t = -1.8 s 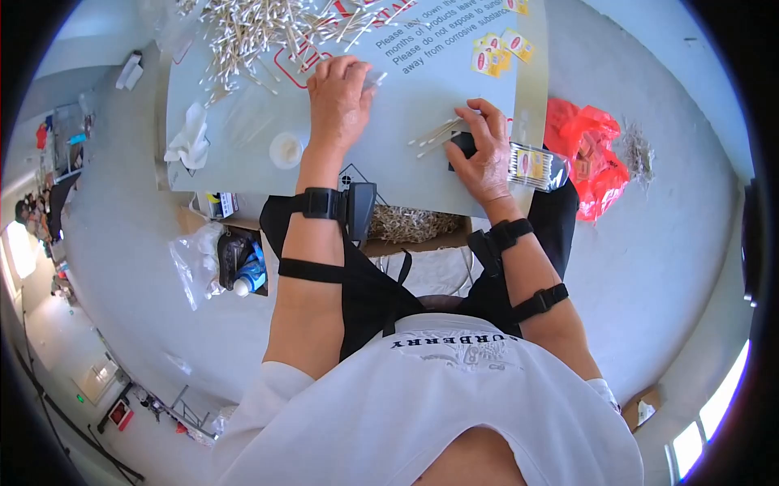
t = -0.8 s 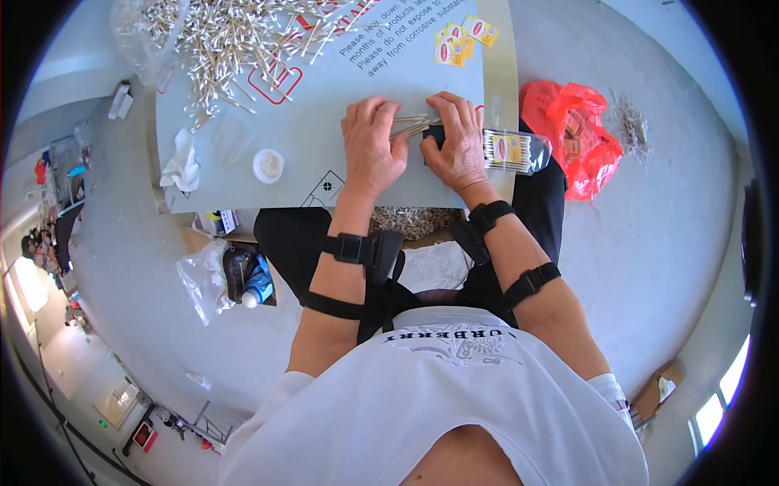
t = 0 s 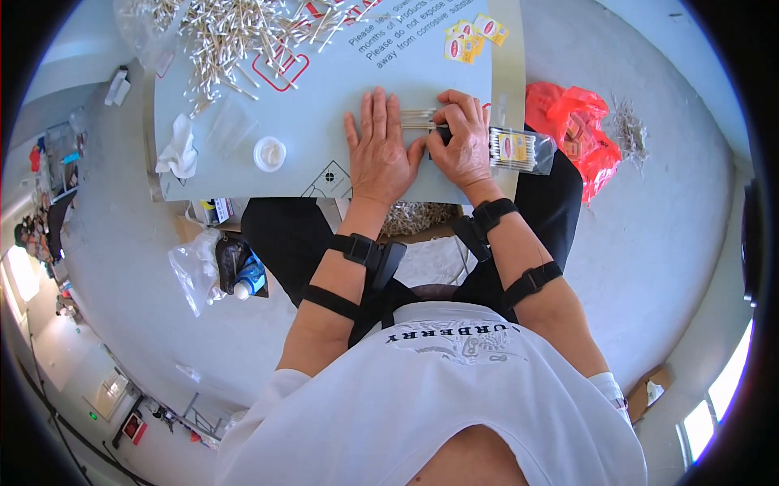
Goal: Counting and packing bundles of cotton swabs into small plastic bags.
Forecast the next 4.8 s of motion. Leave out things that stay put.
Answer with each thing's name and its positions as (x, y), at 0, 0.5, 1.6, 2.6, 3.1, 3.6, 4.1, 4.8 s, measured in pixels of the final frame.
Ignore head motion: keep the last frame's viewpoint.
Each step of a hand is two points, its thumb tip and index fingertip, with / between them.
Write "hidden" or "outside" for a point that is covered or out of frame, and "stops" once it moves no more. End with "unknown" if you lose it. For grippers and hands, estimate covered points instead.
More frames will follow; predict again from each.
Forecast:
right hand: (437, 134)/(443, 122) (436, 134)/(441, 122) (448, 130)/(447, 116) (439, 108)/(448, 100) (445, 123)/(443, 120) (445, 125)/(442, 119) (445, 123)/(439, 118) (426, 136)/(433, 125)

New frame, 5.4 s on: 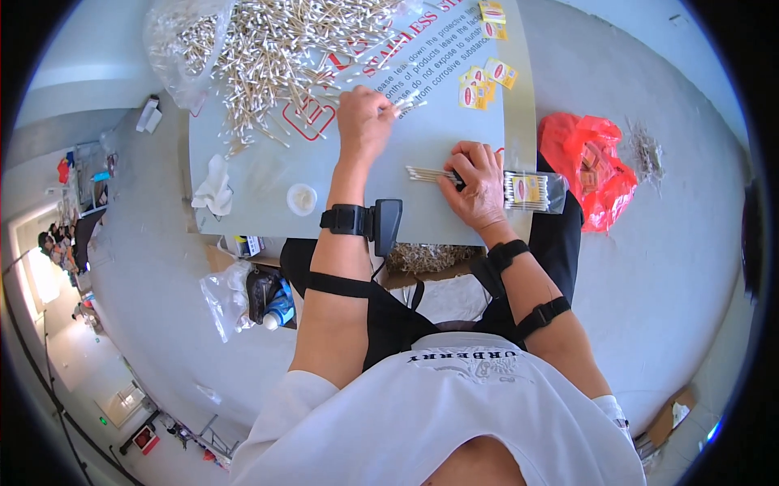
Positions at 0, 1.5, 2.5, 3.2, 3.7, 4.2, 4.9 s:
small bunch of cotton swabs: (405, 104) (415, 106) (414, 111) (426, 132) (431, 126) (424, 131) (424, 131)
left hand: (395, 113)/(389, 111) (399, 114)/(392, 97) (406, 127)/(401, 119) (404, 109)/(406, 98) (413, 132)/(411, 129) (408, 110)/(404, 107) (411, 92)/(411, 91)

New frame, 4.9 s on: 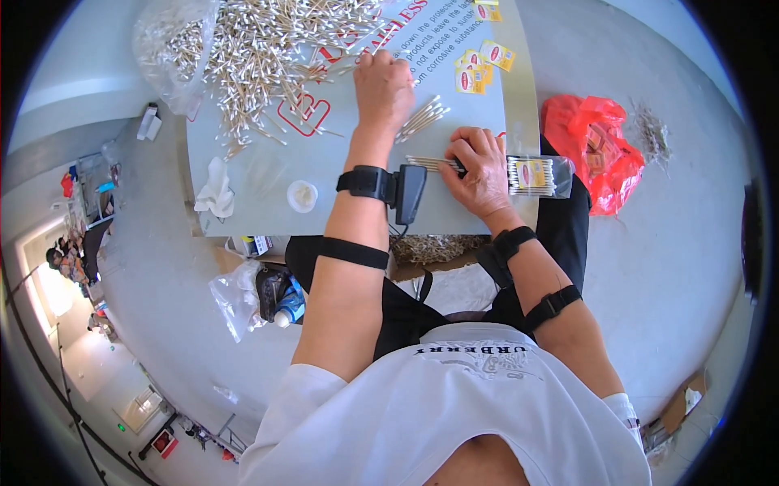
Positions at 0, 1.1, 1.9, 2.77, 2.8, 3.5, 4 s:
left hand: (407, 80)/(407, 79) (419, 155)/(397, 125) (321, 127)/(321, 124) (314, 119)/(300, 123) (312, 114)/(296, 120) (367, 126)/(357, 129) (323, 106)/(315, 110)
right hand: (449, 166)/(456, 159) (461, 146)/(462, 126) (469, 151)/(470, 138) (463, 151)/(465, 140) (464, 152)/(466, 140) (460, 153)/(462, 141) (458, 154)/(461, 143)

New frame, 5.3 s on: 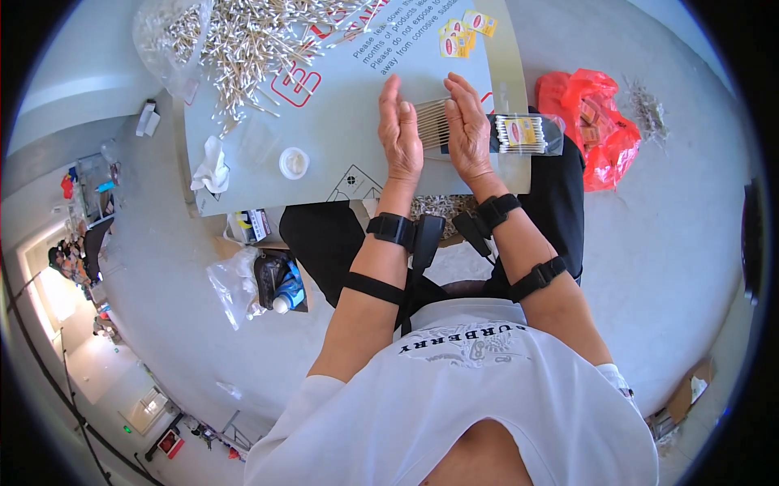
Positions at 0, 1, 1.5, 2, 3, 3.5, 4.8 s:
bundle of cotton swabs: (432, 124) (441, 129) (447, 133) (447, 133) (447, 133) (447, 133) (454, 133)
left hand: (403, 98)/(391, 76) (414, 105)/(403, 79) (417, 124)/(396, 91) (453, 157)/(425, 112) (480, 107)/(453, 80) (448, 167)/(425, 113) (452, 130)/(429, 92)
right hand: (451, 100)/(450, 83) (464, 102)/(455, 87) (518, 102)/(509, 84) (495, 120)/(491, 102) (487, 91)/(486, 73) (478, 142)/(483, 89) (496, 121)/(493, 98)

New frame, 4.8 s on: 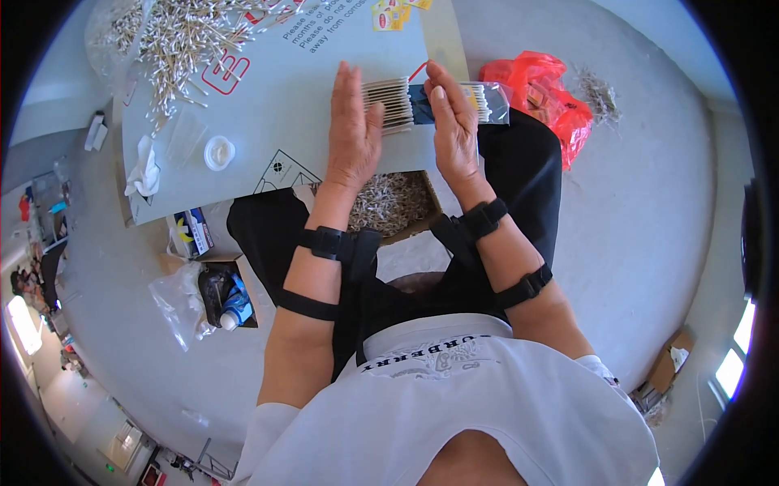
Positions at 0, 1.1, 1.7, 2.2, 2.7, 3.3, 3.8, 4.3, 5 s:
left hand: (384, 102)/(358, 65) (406, 145)/(377, 92) unknown
right hand: (434, 91)/(430, 69) (419, 125)/(416, 117) (417, 124)/(416, 110) (418, 122)/(415, 108) (418, 128)/(417, 119) (417, 126)/(416, 118) (416, 119)/(413, 102) (415, 109)/(413, 98) (415, 100)/(413, 90)

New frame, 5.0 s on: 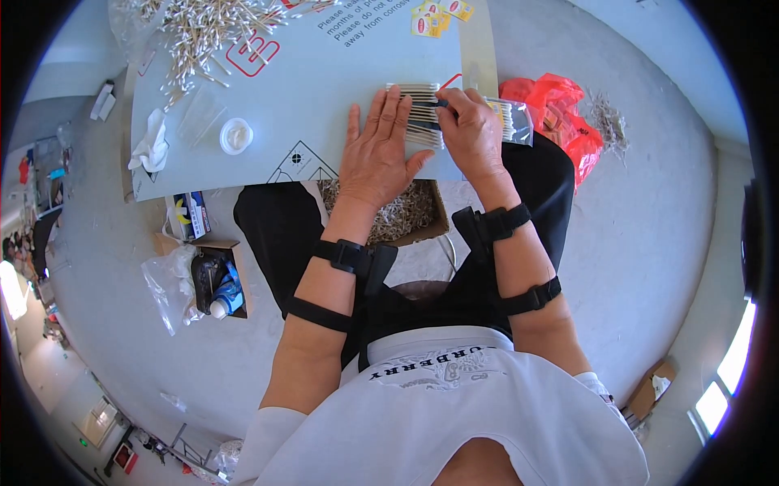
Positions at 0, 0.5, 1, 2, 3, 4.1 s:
bundle of cotton swabs: (419, 115) (418, 121) (421, 119) hidden (451, 115) (451, 113)
a few loose cotton swabs: hidden (408, 88) (398, 47) stops
right hand: (442, 109)/(441, 99) (427, 83)/(429, 77) (438, 124)/(432, 88) unknown

